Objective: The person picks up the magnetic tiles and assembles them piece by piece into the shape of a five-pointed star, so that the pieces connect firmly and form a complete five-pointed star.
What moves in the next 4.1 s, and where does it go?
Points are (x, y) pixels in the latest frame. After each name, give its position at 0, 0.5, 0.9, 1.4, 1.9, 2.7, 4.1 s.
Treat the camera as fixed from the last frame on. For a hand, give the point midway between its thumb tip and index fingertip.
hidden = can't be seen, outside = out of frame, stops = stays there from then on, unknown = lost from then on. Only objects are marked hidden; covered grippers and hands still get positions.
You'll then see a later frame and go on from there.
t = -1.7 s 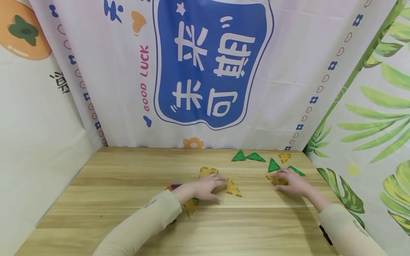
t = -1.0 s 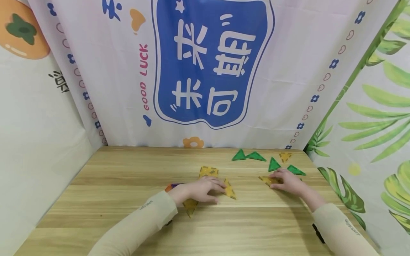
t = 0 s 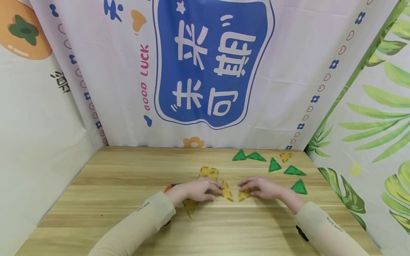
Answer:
yellow triangle tile: (226, 191) (227, 192) (225, 191) (226, 197) (223, 201) stops
yellow triangle tile: (244, 194) (242, 192) (239, 191) (234, 198) (232, 201) stops
green triangle tile: (240, 156) (240, 156) (240, 156) (240, 156) (240, 156) (239, 156) (234, 175)
left hand: (214, 195) (215, 195) (218, 185) (217, 192) (214, 195) (215, 194) (218, 188)
right hand: (239, 191) (238, 188) (235, 186) (230, 193) (230, 184) (235, 164) (239, 169)

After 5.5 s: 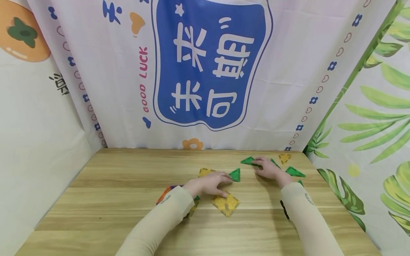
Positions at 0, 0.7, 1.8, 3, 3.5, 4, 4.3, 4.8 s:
green triangle tile: (249, 161) (245, 163) (234, 167) hidden (232, 168) stops
green triangle tile: (274, 162) (274, 162) (274, 162) (272, 167) (265, 173) (258, 182) (254, 187) (255, 187)
right hand: (247, 166) (246, 165) (237, 168) (266, 169) (262, 177) (256, 186) (253, 191) (273, 179)

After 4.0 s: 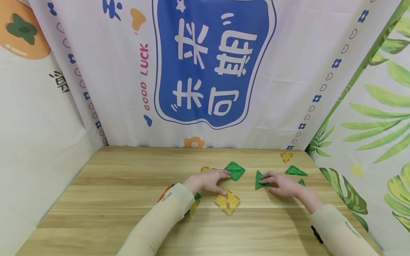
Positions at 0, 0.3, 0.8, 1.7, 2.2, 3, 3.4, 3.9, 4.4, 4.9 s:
green triangle tile: (259, 181) (256, 186) (257, 186) (254, 186) (252, 189) (253, 186) (251, 185) (251, 184) (252, 183) (254, 184)
green triangle tile: (295, 171) (295, 171) (295, 171) (282, 172) (273, 176) (270, 184) (268, 188) (264, 194) (257, 192) (256, 193)
right hand: (257, 185) (255, 190) (275, 178) (276, 174) (269, 176) (265, 178) (263, 186) (259, 191) (254, 190) (255, 180)

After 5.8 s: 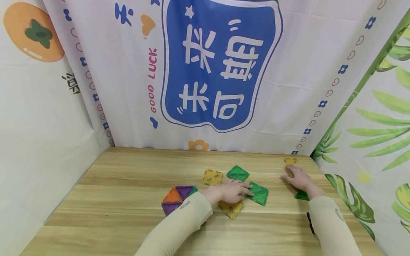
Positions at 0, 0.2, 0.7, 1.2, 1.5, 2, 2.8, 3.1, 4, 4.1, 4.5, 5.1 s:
green triangle tile: (301, 196) (301, 196) (301, 196) (301, 196) (301, 196) (303, 193) (278, 182) (274, 181) (273, 181) (273, 180) (270, 177) (270, 173)
yellow triangle tile: (290, 161) (286, 164) (272, 169) (261, 169) stops
right hand: (277, 170) (276, 170) (263, 176) (252, 178) (265, 177) (291, 187) (268, 178) (263, 176) (261, 176) (261, 176) (259, 174) (259, 172)

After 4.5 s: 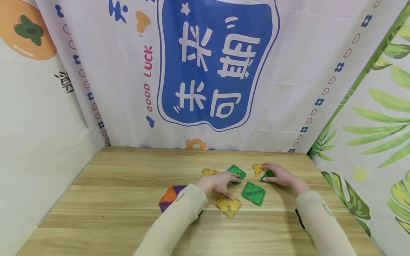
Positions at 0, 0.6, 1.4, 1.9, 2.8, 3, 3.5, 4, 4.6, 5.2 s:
multicolored five-triangle tile assembly: (172, 196) (172, 196) (172, 196) (172, 196) (184, 201) (183, 201) (183, 200) (183, 200) (184, 199) (188, 196)
left hand: (233, 189) (233, 189) (208, 179) (176, 184) (171, 195) (172, 193) (171, 187) (169, 188) (171, 185) (175, 183)
right hand: (256, 172) (257, 171) (238, 166) (209, 179) (186, 197) (185, 194) (185, 190) (186, 188) (188, 187) (190, 185)

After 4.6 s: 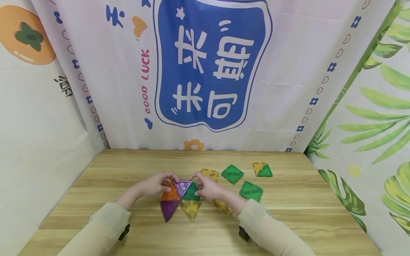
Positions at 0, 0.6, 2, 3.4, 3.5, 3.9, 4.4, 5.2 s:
left hand: (169, 186) (173, 183) (175, 191) (176, 183) stops

